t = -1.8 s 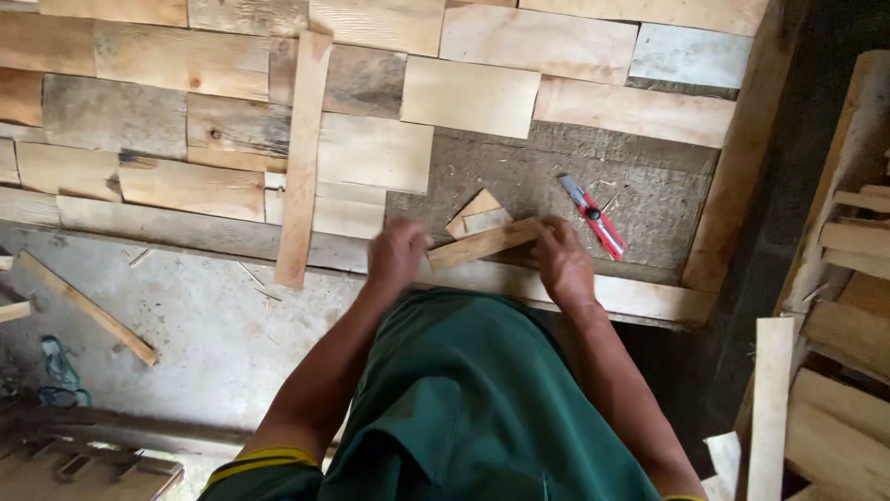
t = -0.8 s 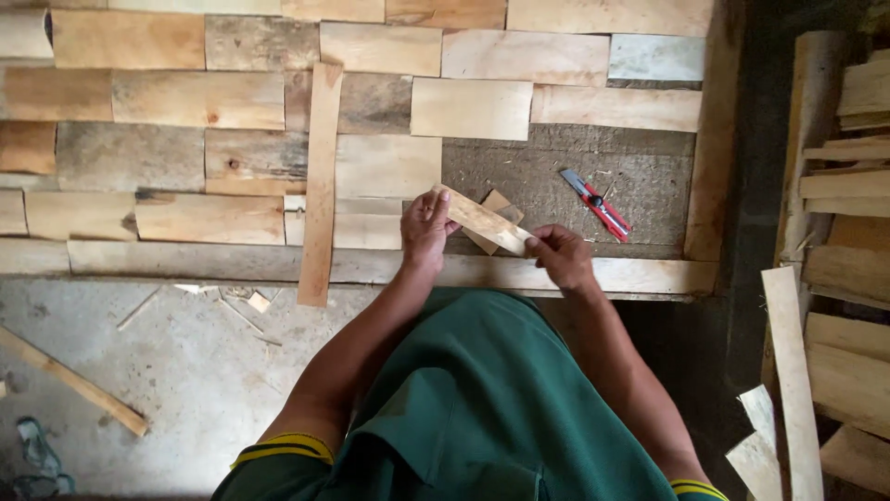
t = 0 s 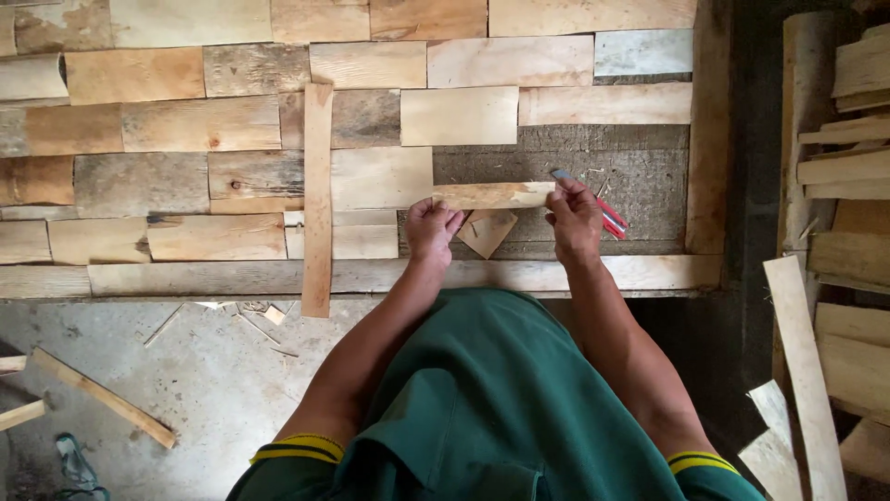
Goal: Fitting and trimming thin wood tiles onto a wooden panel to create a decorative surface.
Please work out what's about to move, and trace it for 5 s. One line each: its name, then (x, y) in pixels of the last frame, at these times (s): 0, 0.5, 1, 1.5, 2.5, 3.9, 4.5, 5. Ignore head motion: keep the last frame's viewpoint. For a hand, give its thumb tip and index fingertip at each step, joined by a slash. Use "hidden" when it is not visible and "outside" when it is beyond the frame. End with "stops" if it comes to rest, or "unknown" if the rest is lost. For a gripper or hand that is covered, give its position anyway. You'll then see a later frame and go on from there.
short tan wood strip: (494, 195) (486, 182) (538, 180) (533, 200) (525, 210) (476, 235) (446, 243) (446, 243)
narrow pale wood strip: hidden hidden hidden hidden hidden (865, 126) (602, 161) (590, 143)
left hand: (443, 203)/(438, 200) (479, 181)/(480, 177) (519, 178)/(532, 165) (496, 225)/(497, 223) (491, 234)/(493, 231) (436, 245)/(442, 243) (540, 164)/(543, 159) (538, 150)/(540, 152)
right hand: (556, 192)/(560, 183) (514, 225)/(517, 221) (579, 170)/(576, 164) (600, 177)/(601, 169) (635, 189)/(645, 175) (799, 122)/(785, 116) (582, 156)/(578, 158) (637, 136)/(638, 132)

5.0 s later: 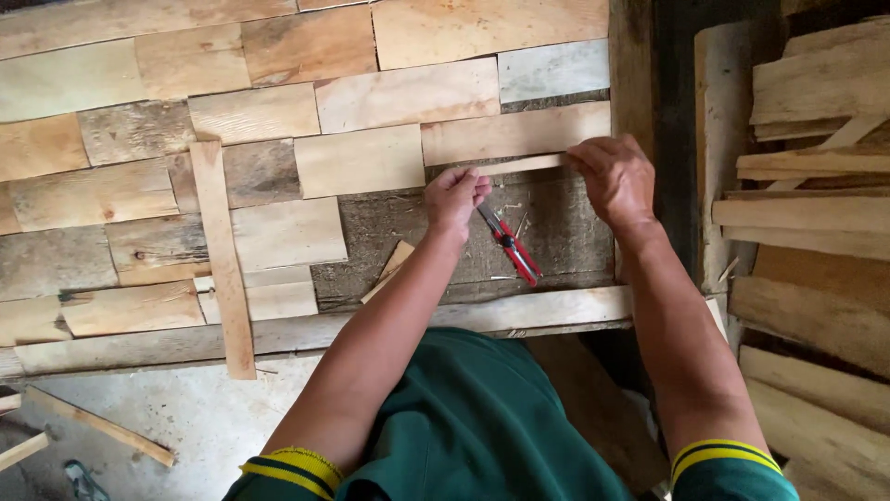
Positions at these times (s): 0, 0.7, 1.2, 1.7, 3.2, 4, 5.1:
narrow pale wood strip: (526, 164) (561, 96) stops
red utility knife: (508, 244) (508, 244) (508, 244) (508, 244) (615, 132) (615, 122) (614, 121)
left hand: (475, 170)/(478, 172) (540, 158)/(542, 118) (553, 162)/(541, 111) (551, 159)/(541, 112) (539, 152)/(537, 117) (535, 146)/(535, 112) (571, 93)/(568, 100)
right hand: (570, 160)/(572, 155) (611, 95)/(603, 87) (603, 101)/(599, 89) (630, 112)/(618, 116) (610, 165)/(624, 130) (612, 156)/(621, 121) (610, 156)/(622, 120)

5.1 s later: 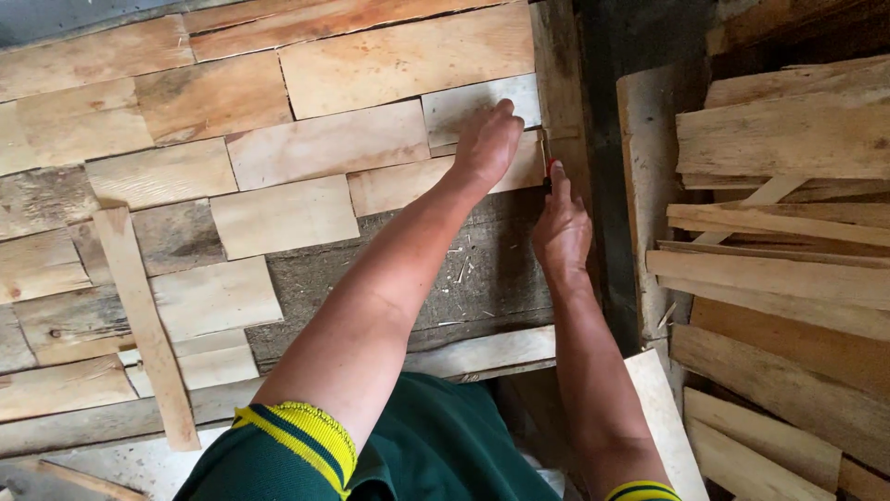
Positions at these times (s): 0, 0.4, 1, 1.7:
narrow pale wood strip: (501, 141) (502, 140) (497, 152) (453, 264)
red utility knife: (549, 167) (549, 165) (547, 181) (490, 291)
left hand: (509, 132)/(507, 138) (509, 132)/(513, 130) (510, 158)/(507, 138) (463, 269)/(460, 260)
right hand: (551, 198)/(559, 163) (549, 197)/(559, 161) (547, 211)/(557, 176) (501, 328)/(500, 290)

